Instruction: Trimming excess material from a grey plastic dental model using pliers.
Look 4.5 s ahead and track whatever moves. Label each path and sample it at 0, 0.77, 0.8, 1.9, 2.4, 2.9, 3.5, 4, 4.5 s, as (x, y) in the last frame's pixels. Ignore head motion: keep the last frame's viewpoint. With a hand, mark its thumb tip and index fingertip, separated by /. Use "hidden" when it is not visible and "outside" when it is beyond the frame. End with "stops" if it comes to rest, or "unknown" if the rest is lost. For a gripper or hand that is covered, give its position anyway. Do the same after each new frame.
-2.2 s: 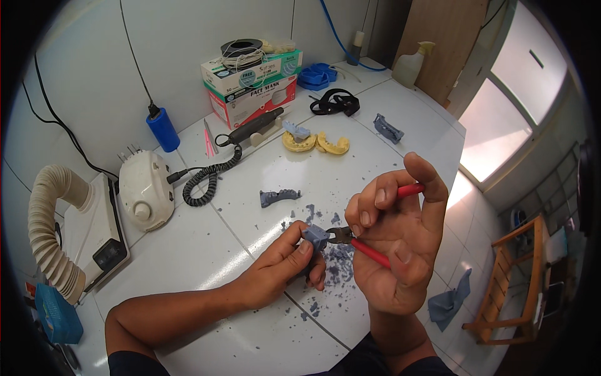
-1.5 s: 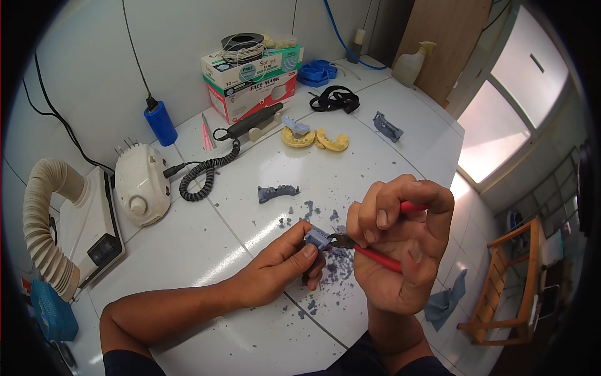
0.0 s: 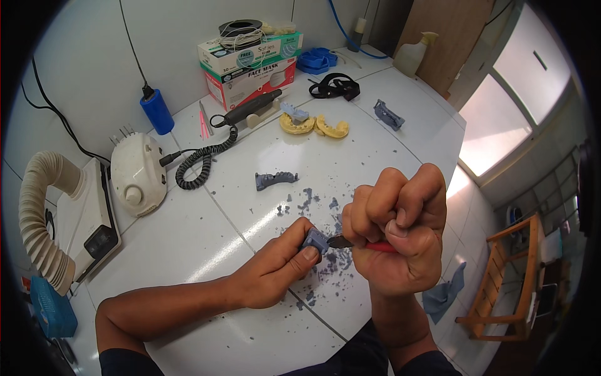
grey plastic dental model: (316, 243) (317, 244) (317, 244) (316, 246) (324, 252) stops
red-handled cutting pliers: (370, 242) (373, 244) (373, 244) (365, 249) (374, 240) (380, 244) (375, 250) (376, 250) (363, 251)
left hand: (317, 250)/(322, 250) (318, 249)/(320, 251) (317, 249)/(320, 251) (318, 252)/(320, 254) (324, 261)/(321, 261) stops
right hand: (396, 230)/(408, 211) (418, 283)/(424, 181) (417, 280)/(422, 176) (385, 266)/(414, 223) (400, 231)/(409, 198) (430, 257)/(429, 186) (410, 277)/(413, 192) (411, 279)/(408, 193) (392, 283)/(395, 206)

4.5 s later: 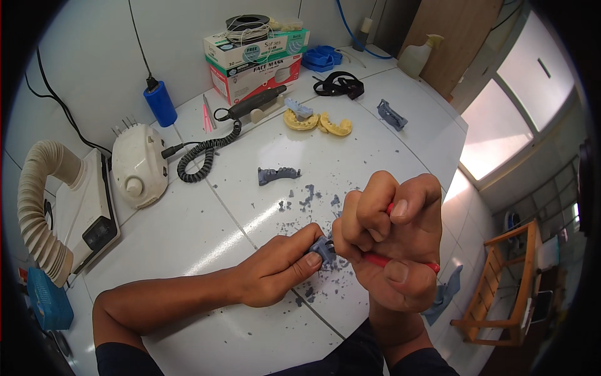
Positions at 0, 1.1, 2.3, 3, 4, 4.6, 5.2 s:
grey plastic dental model: (323, 249) (332, 272) (317, 243) (321, 250) (315, 251) (307, 241) (304, 231)
red-handled cutting pliers: (368, 248) (375, 238) (377, 251) (371, 245) (391, 242) (379, 246) (370, 241)
left hand: (321, 256)/(316, 257) (331, 277)/(319, 274) (317, 245)/(321, 252) (320, 255)/(321, 255) (319, 264)/(318, 255) (303, 237)/(317, 234) (298, 211)/(322, 224)
right hand: (396, 281)/(401, 204) (391, 202)/(388, 185) (408, 277)/(423, 191) (404, 257)/(406, 194) (433, 248)/(431, 175) (438, 276)/(447, 175) (425, 259)/(431, 157)

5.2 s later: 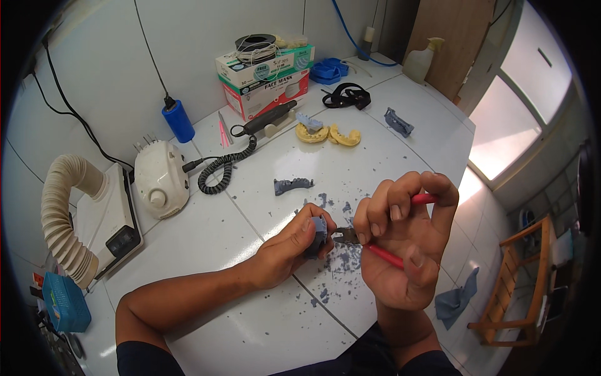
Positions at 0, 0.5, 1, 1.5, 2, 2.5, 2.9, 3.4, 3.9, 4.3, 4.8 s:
grey plastic dental model: (316, 235) (321, 235) (321, 241) (321, 242) (324, 243) (325, 246) (324, 248) (333, 252) (317, 248) stops
red-handled cutting pliers: (372, 239) (363, 238) (352, 231) (348, 231) (347, 236) (352, 237) (355, 232) (368, 218) (357, 233) (350, 236) (348, 235)
left hand: (311, 217)/(334, 228) (310, 215)/(333, 226) (311, 208)/(336, 228) (311, 206)/(333, 230) (316, 208)/(338, 230) (313, 209)/(345, 235) (320, 213)/(331, 239) (331, 222)/(335, 246) (317, 211)/(334, 233) stops
right hand: (421, 253)/(426, 161) (382, 277)/(408, 162) (376, 255)/(393, 138) (375, 243)/(386, 149) (366, 243)/(385, 170) (372, 237)/(391, 190) (375, 229)/(392, 188) (390, 178)/(393, 164) (398, 242)/(407, 159) (370, 257)/(396, 150) (361, 279)/(396, 147)

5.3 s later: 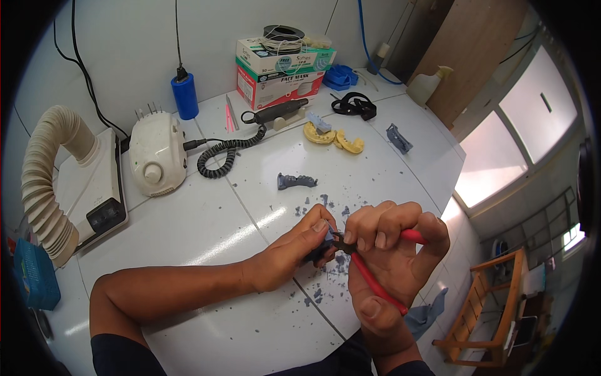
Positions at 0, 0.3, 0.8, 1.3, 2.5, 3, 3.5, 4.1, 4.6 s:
grey plastic dental model: (322, 244) (325, 249) (326, 250) (326, 251) (318, 243) (311, 235) (318, 230) (337, 237) (334, 242)
red-handled cutting pliers: (364, 255) (364, 250) (362, 239) (364, 235) (373, 248) (371, 235) (372, 234) (382, 237) (381, 240)
left hand: (321, 215)/(331, 236) (327, 222)/(329, 245) (327, 221)/(330, 244) (328, 217)/(331, 244) (329, 216)/(328, 240) (321, 204)/(323, 231) (315, 196)/(335, 217) (327, 211)/(337, 214) (330, 222)/(336, 219)
right hand: (360, 322)/(431, 211) (372, 288)/(408, 197) (381, 244)/(395, 185) (382, 222)/(394, 186) (397, 255)/(421, 231) (420, 246)/(425, 183) (402, 263)/(426, 160) (403, 291)/(452, 168) (392, 293)/(437, 169)

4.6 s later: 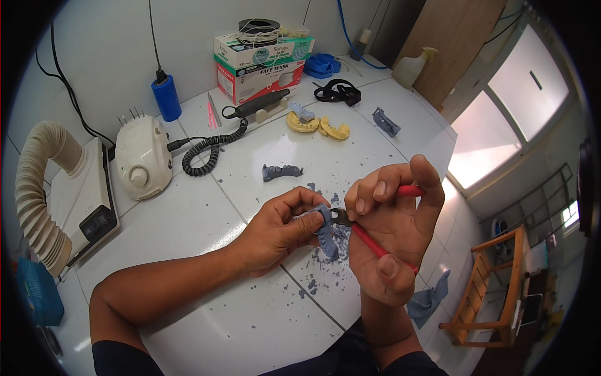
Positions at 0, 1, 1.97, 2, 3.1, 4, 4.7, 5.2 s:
grey plastic dental model: (325, 231) (324, 239) (325, 243) (325, 242) (311, 219) (303, 222) (305, 219) (314, 229)
red-handled cutting pliers: (367, 224) (370, 222) (369, 215) (369, 215) (394, 172) hidden (417, 178) (417, 178)
green and black needle-nose pliers: hidden hidden hidden hidden (392, 215) (392, 215) (391, 206) (362, 252)
left hand: (319, 210)/(325, 207) (323, 221)/(329, 216) (331, 237)/(334, 229) (330, 234)/(333, 227) (309, 197)/(322, 188) (302, 193)/(313, 202) (298, 195)/(315, 201) (306, 205)/(320, 201)
right hand: (384, 280)/(422, 145) (392, 229)/(410, 183) (396, 182)/(400, 174) (398, 181)/(402, 173) (385, 172)/(400, 138) (387, 169)/(388, 156) (386, 219)/(385, 194) (370, 245)/(340, 244)

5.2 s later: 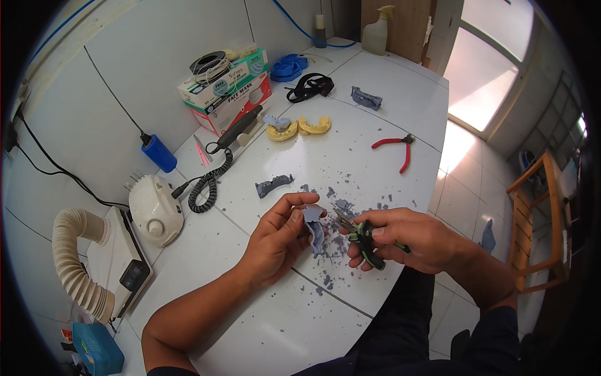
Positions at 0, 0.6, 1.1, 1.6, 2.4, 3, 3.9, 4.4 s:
grey plastic dental model: (315, 228) (320, 234) (321, 230) (323, 232) (325, 235) (326, 236) (318, 230) (317, 229)
green and black needle-nose pliers: (364, 239) (354, 252) (350, 247) (352, 251) (353, 256) (346, 252) (340, 250) (342, 246)
left hand: (299, 209)/(314, 200) (305, 215)/(320, 205) (315, 227)/(319, 202) unknown
right hand: (370, 230)/(344, 236) (362, 248)/(335, 242) (361, 245)/(335, 240) (366, 234)/(336, 240) (367, 241)/(339, 244) (359, 241)/(337, 243) (346, 239)/(339, 249) (347, 234)/(345, 244)

